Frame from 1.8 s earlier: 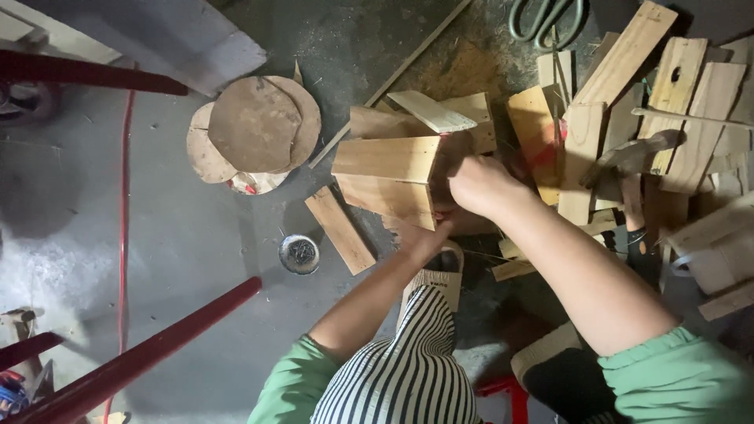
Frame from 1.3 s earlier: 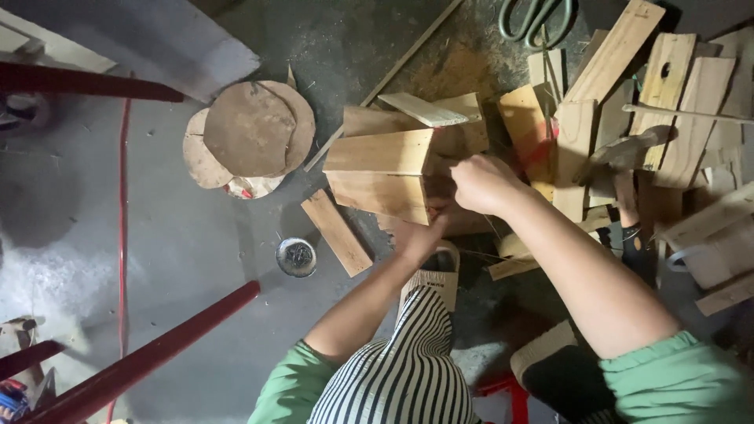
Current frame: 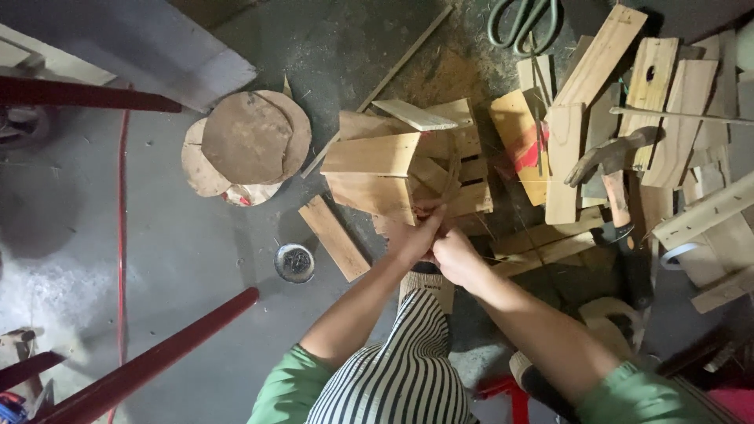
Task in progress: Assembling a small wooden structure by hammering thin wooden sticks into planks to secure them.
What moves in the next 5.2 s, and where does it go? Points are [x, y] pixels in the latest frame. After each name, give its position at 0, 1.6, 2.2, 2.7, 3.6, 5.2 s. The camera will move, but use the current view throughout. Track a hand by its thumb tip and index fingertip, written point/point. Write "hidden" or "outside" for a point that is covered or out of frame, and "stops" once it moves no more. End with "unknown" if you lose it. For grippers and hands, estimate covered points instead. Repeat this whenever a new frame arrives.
thin bamboo strip: [448, 206] [480, 228] [492, 223] [484, 185] [462, 167] [466, 140]
left hand: [450, 209]/[425, 196] [435, 204]/[434, 206] [441, 212]/[442, 205] [438, 219]/[441, 214] [441, 216]/[441, 212] [449, 209]/[450, 202]
right hand: [423, 226]/[418, 228] [509, 240]/[505, 245] [527, 224]/[521, 235] [518, 170]/[519, 180] [469, 145]/[466, 139] [461, 160]/[457, 153]

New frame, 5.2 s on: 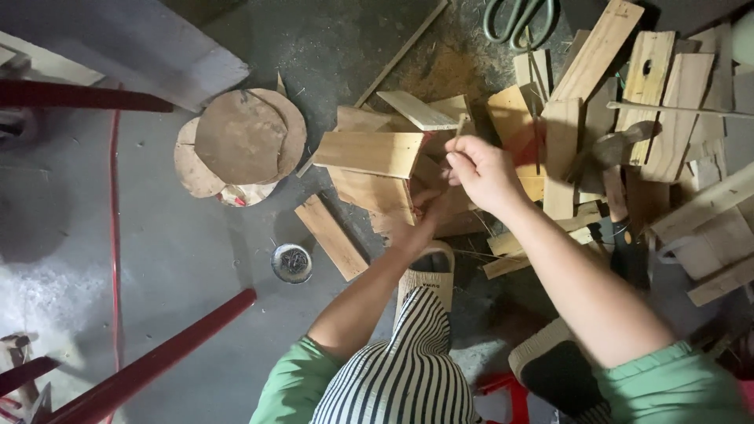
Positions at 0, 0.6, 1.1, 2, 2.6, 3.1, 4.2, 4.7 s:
thin bamboo strip: [457, 135] [482, 155] [461, 169] hidden hidden [465, 168] [459, 166] [489, 184]
left hand: [442, 205]/[443, 198] [446, 202]/[434, 198] [448, 197]/[434, 200] [431, 212]/[421, 203] [429, 220]/[416, 218] [435, 203]/[424, 194] [434, 201]/[423, 194] [448, 200]/[433, 199]
right hand: [453, 156]/[449, 149] [472, 164]/[495, 144] [476, 139]/[469, 137] [434, 155]/[445, 167] [446, 156]/[451, 162] [478, 168]/[475, 165] [468, 176]/[473, 174] [499, 192]/[493, 180]

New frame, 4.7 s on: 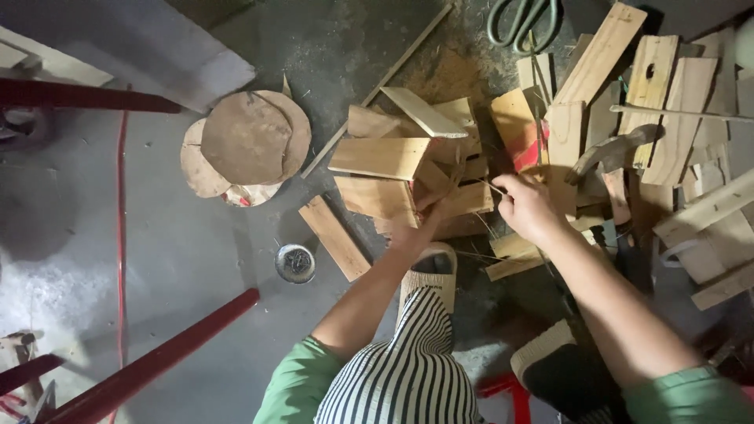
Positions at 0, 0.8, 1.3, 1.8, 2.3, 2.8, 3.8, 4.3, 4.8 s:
thin bamboo strip: [492, 187] [483, 191] [471, 181] [469, 187] [465, 184] [465, 188] [465, 187] [467, 187] [475, 185]
left hand: [451, 203]/[437, 201] [445, 212]/[437, 194] [444, 212]/[439, 196] [443, 210]/[444, 202] [456, 251]/[439, 235] [444, 192]/[444, 194] [437, 218]/[427, 220] [437, 214]/[434, 227] [444, 206]/[436, 217]
right hand: [503, 196]/[497, 183] [510, 194]/[506, 193] [486, 199]/[486, 189] [480, 190]/[476, 186] [473, 185]/[485, 188] [477, 190]/[482, 190] [459, 192]/[489, 191] [462, 191]/[488, 194] [486, 185]/[496, 184]

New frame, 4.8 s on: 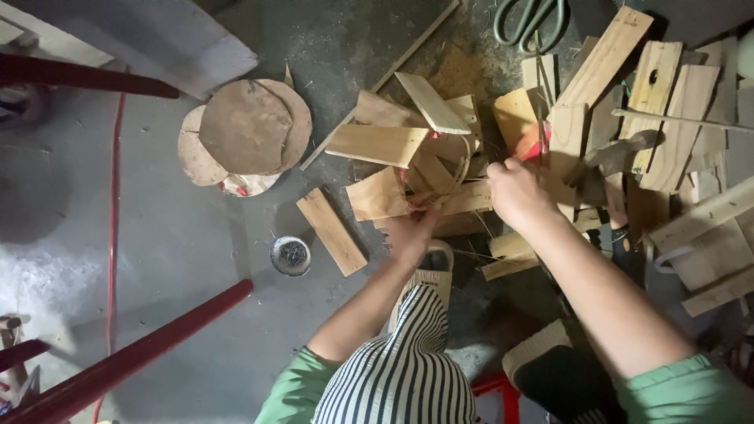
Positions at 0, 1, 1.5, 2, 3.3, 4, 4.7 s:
thin bamboo strip: [476, 179] [478, 174] [476, 176] [475, 174] [487, 192] [493, 189] [468, 134]
left hand: [445, 198]/[436, 210] [443, 205]/[421, 195] [441, 201]/[421, 198] [452, 202]/[446, 204] [450, 189]/[448, 188] [454, 188]/[453, 185] [458, 188]/[455, 187]
right hand: [487, 179]/[497, 178] [502, 170]/[503, 169] [502, 178]/[486, 175] [502, 175]/[486, 172] [500, 199]/[500, 201] [510, 194]/[511, 201] [464, 160]/[469, 163]

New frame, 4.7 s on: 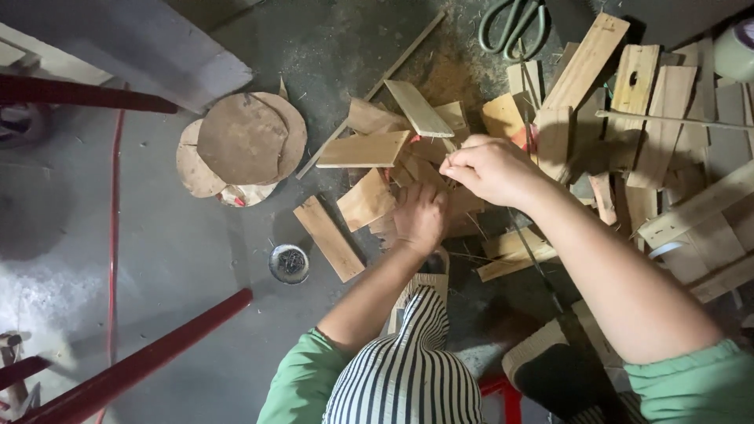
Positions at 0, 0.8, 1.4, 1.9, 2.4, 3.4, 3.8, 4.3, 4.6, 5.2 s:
thin bamboo strip: [450, 147] [457, 142] [430, 190] [427, 190] [438, 185] [459, 176] [461, 176] [481, 179] [485, 176] [486, 194]
left hand: [445, 199]/[442, 198] [445, 199]/[442, 201] [443, 200]/[438, 203] [441, 202]/[437, 206] [441, 202]/[438, 202] [447, 198]/[439, 183] [444, 196]/[439, 177] [445, 193]/[448, 179] [444, 193]/[448, 178] [453, 181]/[447, 184]
right hand: [448, 172]/[453, 175] [452, 142]/[446, 144] [429, 177]/[441, 173] [431, 180]/[435, 182] [427, 169]/[432, 180] [471, 175]/[468, 169] [476, 178]/[479, 176] [505, 187]/[505, 187] [511, 183]/[514, 188] [509, 204]/[507, 209]

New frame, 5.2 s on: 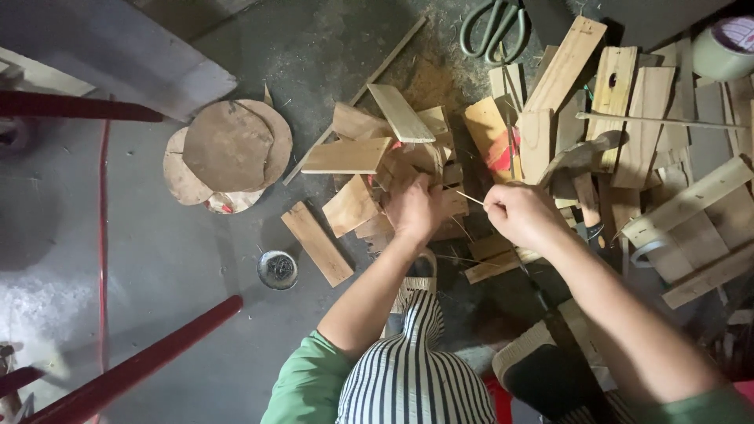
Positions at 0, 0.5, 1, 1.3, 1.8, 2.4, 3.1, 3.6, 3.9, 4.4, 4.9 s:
thin bamboo strip: [471, 199] [468, 192] [458, 184] [446, 178] [430, 172] [463, 172] [456, 177] [458, 180] [452, 181] stops
left hand: [439, 187]/[433, 190] [443, 187]/[435, 190] [445, 184]/[441, 184] [452, 187]/[447, 185] [444, 195]/[442, 189] [443, 207]/[451, 190] [442, 206]/[447, 194] [441, 208]/[447, 194] [443, 209]/[449, 197] [444, 201]/[450, 192] [447, 197]/[446, 194]
right hand: [494, 209]/[492, 213] [492, 199]/[492, 205] [473, 185]/[477, 194] [460, 175]/[467, 185] [442, 176]/[439, 176] [471, 175]/[469, 182] [465, 184]/[468, 192] [468, 186]/[469, 192] [462, 186]/[465, 189] [459, 184]/[462, 187] [458, 184]/[464, 179]

